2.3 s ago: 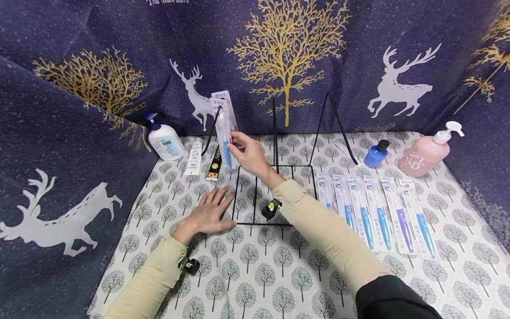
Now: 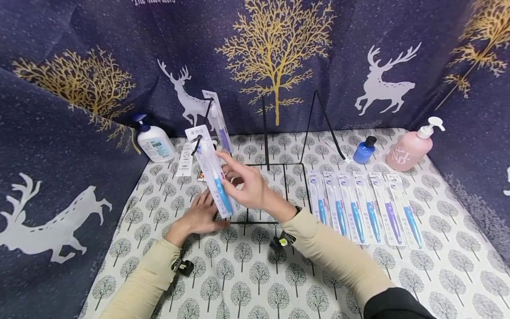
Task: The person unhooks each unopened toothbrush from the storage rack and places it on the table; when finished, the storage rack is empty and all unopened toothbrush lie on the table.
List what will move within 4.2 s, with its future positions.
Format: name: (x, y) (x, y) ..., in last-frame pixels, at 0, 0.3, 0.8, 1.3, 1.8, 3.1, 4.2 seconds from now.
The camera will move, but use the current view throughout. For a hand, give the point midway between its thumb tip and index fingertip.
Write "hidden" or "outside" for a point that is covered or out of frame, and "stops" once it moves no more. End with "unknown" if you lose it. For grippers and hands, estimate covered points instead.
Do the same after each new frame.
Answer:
packaged blue toothbrush: (210, 172) (210, 177) (209, 185) (209, 195) (257, 197) (420, 170) (428, 207)
right hand: (219, 168) (218, 172) (217, 182) (218, 191) (269, 198) (435, 171) (435, 195)

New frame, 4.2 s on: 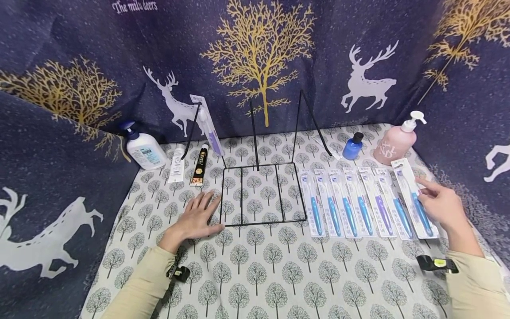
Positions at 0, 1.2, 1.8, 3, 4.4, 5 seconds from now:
packaged blue toothbrush: (414, 198) (416, 210) (415, 210) stops
right hand: (420, 186) (421, 199) (419, 198) (292, 162) (214, 130) (210, 132)

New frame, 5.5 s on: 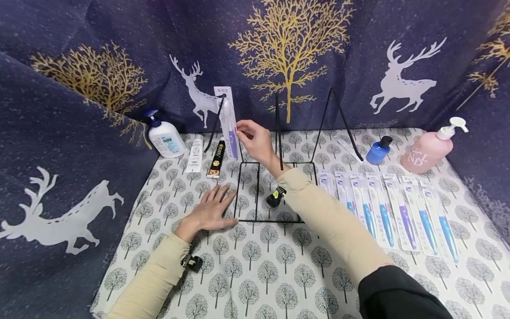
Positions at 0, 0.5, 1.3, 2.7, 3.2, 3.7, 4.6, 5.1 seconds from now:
packaged purple toothbrush: (228, 123) (229, 132) (225, 150) (219, 182) (227, 191) (282, 177) (426, 163) (459, 179)
right hand: (234, 129) (237, 132) (234, 146) (229, 178) (240, 189) (302, 182) (449, 168) (482, 179)

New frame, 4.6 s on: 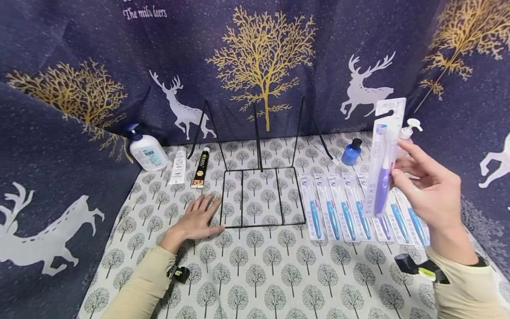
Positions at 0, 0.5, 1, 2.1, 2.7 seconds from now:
packaged purple toothbrush: (383, 158) (414, 171) (428, 186) (430, 210) (430, 211)
right hand: (400, 160) (431, 169) (442, 178) (441, 199) (435, 201)

